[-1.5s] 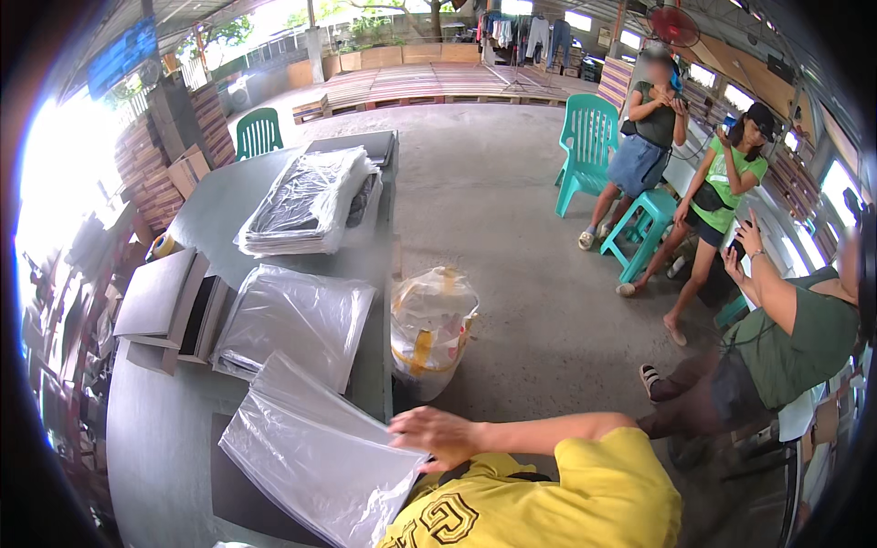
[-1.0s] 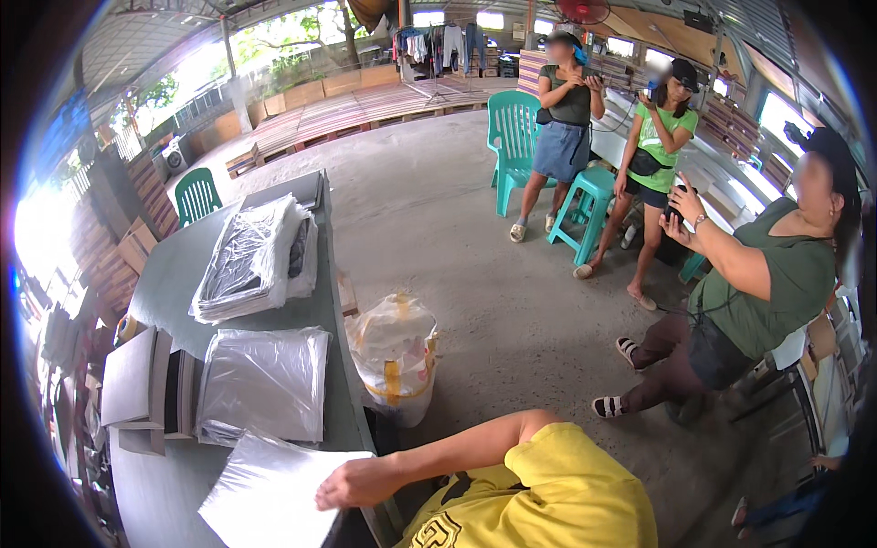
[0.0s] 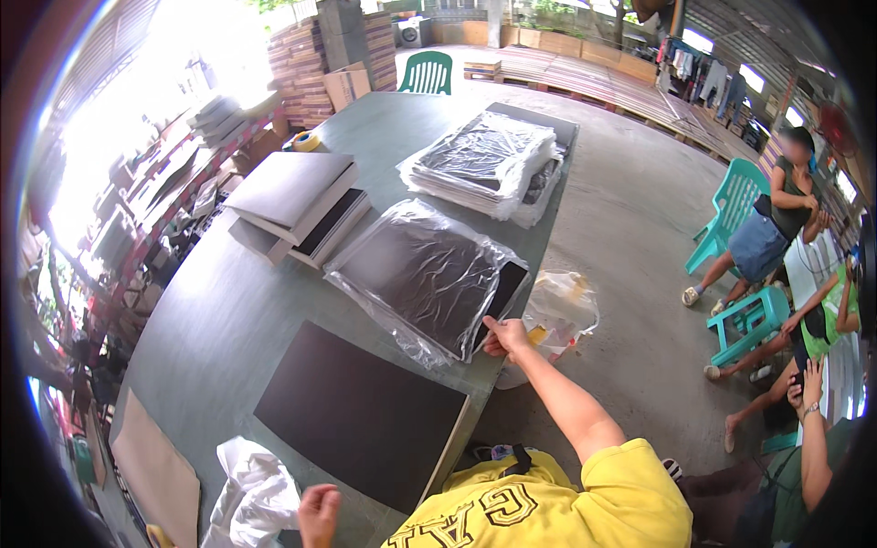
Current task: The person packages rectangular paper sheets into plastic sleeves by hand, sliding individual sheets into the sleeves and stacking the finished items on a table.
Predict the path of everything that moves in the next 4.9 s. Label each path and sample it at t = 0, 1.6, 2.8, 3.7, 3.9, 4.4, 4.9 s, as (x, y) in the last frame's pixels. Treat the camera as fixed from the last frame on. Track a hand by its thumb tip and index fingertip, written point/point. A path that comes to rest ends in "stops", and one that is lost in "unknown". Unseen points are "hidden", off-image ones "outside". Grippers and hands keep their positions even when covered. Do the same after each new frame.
clear plastic sleeve: hidden hidden (429, 409) (425, 389) (408, 392) (460, 393) (492, 366)
left hand: (326, 499)/(325, 494) (188, 475)/(179, 472) (447, 410)/(427, 387) (326, 394)/(327, 398) (444, 392)/(440, 395) (488, 421)/(477, 416) (427, 344)/(423, 314)
right hand: (483, 317)/(489, 334) (433, 343)/(436, 365) (462, 372)/(472, 376) (510, 367)/(503, 358) (488, 369)/(486, 373) (521, 380)/(524, 367) (512, 441)/(514, 390)

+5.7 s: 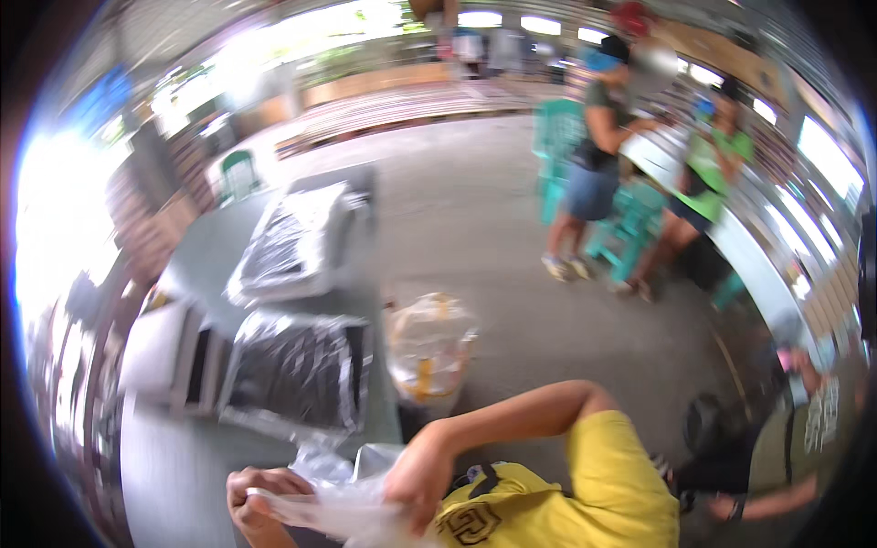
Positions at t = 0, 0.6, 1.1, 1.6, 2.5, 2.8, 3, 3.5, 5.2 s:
black and grey paper sheet: (287, 520) (287, 520) (287, 520) (287, 520) (287, 520) (287, 520) (240, 527) (300, 513) (297, 525)
clear plastic sleeve: (336, 500) (240, 478) (217, 524) (227, 545) (246, 498) (228, 502) (203, 492) (260, 510) (293, 525)
left hand: (286, 504)/(291, 493) outside outside outside outside/(241, 545) outside/(219, 547) outside outside outside
right hand: (398, 511)/(389, 499) (234, 417)/(225, 409) (204, 483)/(197, 482) (215, 518)/(210, 523) (241, 442)/(235, 448) (224, 439)/(214, 448) (194, 424)/(183, 424) (328, 456)/(333, 449) (412, 525)/(369, 535)

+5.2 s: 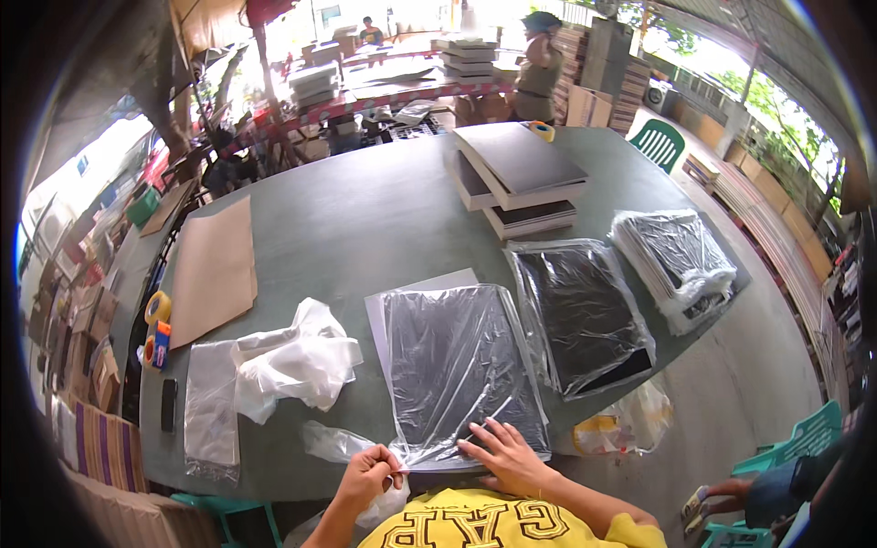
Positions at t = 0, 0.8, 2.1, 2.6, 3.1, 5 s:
black and grey paper sheet: (459, 377) (586, 317) stops
clear plastic sleeve: (456, 373) (586, 314) (588, 321) stops
clear plastic sleeve: (349, 455) (389, 445) (500, 388) (527, 430) (561, 478) (561, 432)
left hand: (389, 468)/(395, 469) (399, 447)/(410, 445) (533, 420)/(544, 392) (555, 426)/(551, 420) (548, 459)/(542, 460) (541, 455)/(554, 443)
right hand: (484, 477)/(465, 443) (604, 373)/(599, 371) (553, 433)/(555, 431) (539, 456)/(546, 443) (628, 466)/(610, 468) (616, 466)/(612, 462)

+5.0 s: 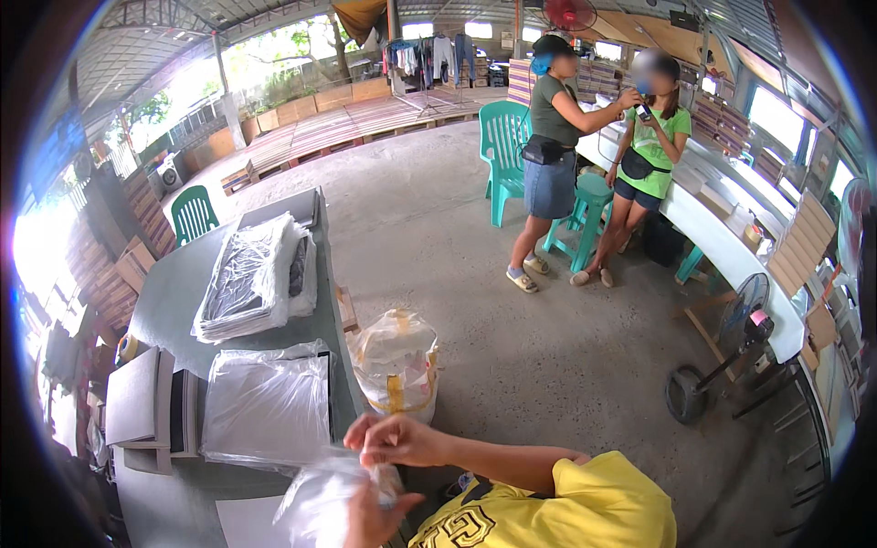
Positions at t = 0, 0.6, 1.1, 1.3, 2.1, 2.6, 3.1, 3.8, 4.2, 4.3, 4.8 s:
clear plastic sleeve: (332, 500) (347, 504) (373, 481) (348, 483) (334, 466) (326, 444) (345, 475) (311, 486) (317, 514) (316, 504) outside
left hand: (369, 503)/(359, 489) (303, 484)/(306, 475) (350, 529)/(353, 514) (328, 505)/(330, 492) (297, 503)/(292, 496) (271, 514)/(270, 509) (274, 505)/(269, 496) (297, 543)/(288, 523) (356, 523)/(354, 509) (333, 538)/(328, 525) outside
right hand: (366, 461)/(365, 461) (366, 522)/(372, 528) (399, 486)/(403, 473) (403, 516)/(431, 499) (431, 466)/(419, 461) (355, 389)/(345, 374) (401, 439)/(384, 429) (327, 460)/(317, 456) (294, 497)/(289, 494) (303, 480)/(293, 480) (240, 490)/(229, 501)

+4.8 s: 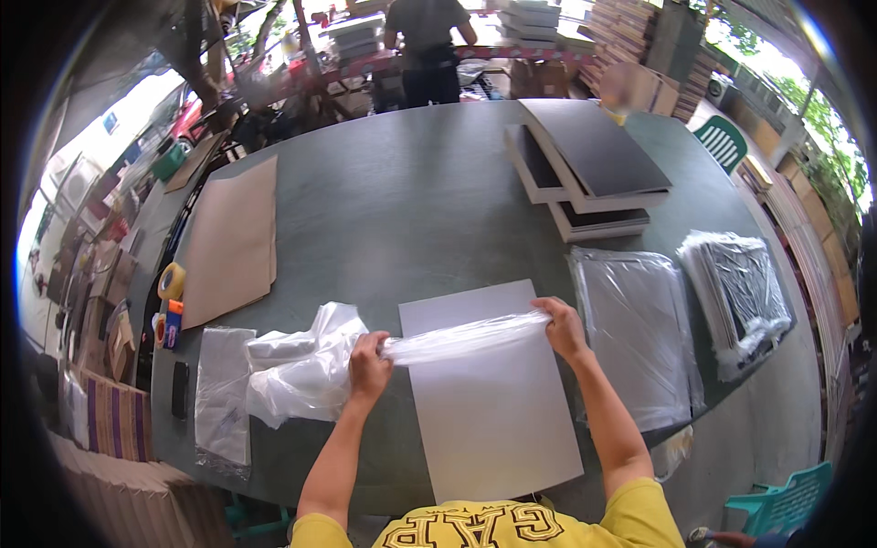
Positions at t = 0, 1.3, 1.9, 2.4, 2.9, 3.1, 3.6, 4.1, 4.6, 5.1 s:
black and grey paper sheet: (491, 395) (497, 391) (507, 404) (506, 415) (509, 420) (529, 406) (648, 343) (638, 340) stops
clear plastic sleeve: (466, 338) (492, 354) (506, 363) (507, 391) (503, 411) (523, 398) (645, 335) (635, 333) (634, 329) (639, 335)
clear plastic sleeve: (312, 367) (312, 367) (312, 367) (312, 367) (312, 367) (312, 367) (312, 367) (312, 367) (320, 370) (296, 348)
left hand: (379, 358)/(385, 338) (414, 435)/(419, 437) (464, 436)/(454, 426) (410, 469)/(414, 456) (409, 504)/(419, 506) (448, 504)/(460, 506) (489, 494)/(501, 496) (476, 479)/(487, 480) (344, 382)/(335, 373) (234, 338)/(237, 346)
right hand: (553, 321)/(535, 304) (577, 401)/(571, 408) (578, 429)/(584, 434) (580, 474)/(586, 460) (538, 527)/(557, 501) (534, 496)/(535, 476) (645, 407)/(647, 401) (646, 409)/(645, 410) (659, 396)/(661, 418) (599, 358)/(604, 373)

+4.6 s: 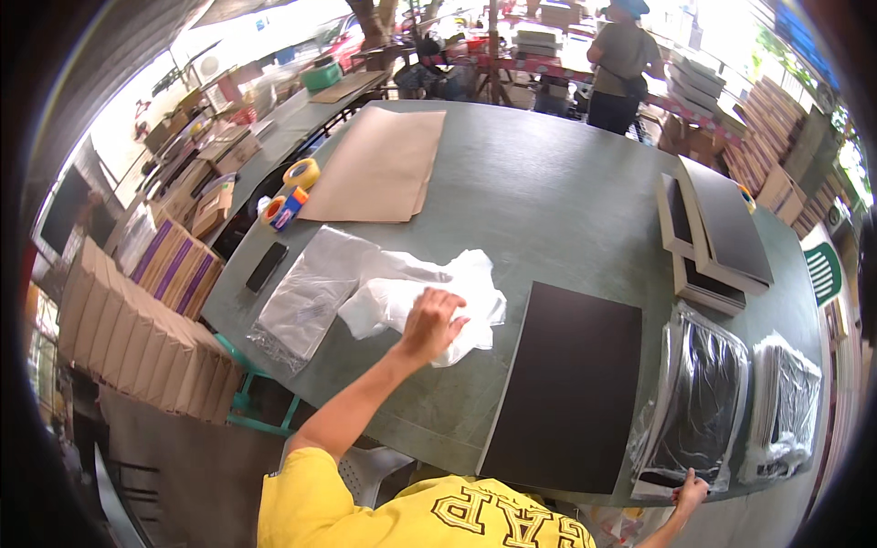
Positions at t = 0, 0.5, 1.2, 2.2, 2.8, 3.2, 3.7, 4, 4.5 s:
clear plastic sleeve: (441, 304) (438, 273) (528, 352) (565, 370) (556, 407) (625, 438) (620, 522) (616, 514) (621, 542)
left hand: (466, 322)/(463, 310) (398, 234)/(394, 243) (549, 390)/(546, 378) (473, 356)/(480, 355) (536, 396)/(532, 391) (592, 357)/(591, 353) (607, 515)/(619, 511) (658, 510)/(648, 506) (606, 523)/(606, 526)
right hand: (690, 467)/(682, 487) (671, 400)/(669, 416) (577, 401)/(573, 402) (663, 385)/(656, 383) (621, 429)/(613, 426) (668, 523)/(657, 523) outside (610, 544)/(594, 546) outside

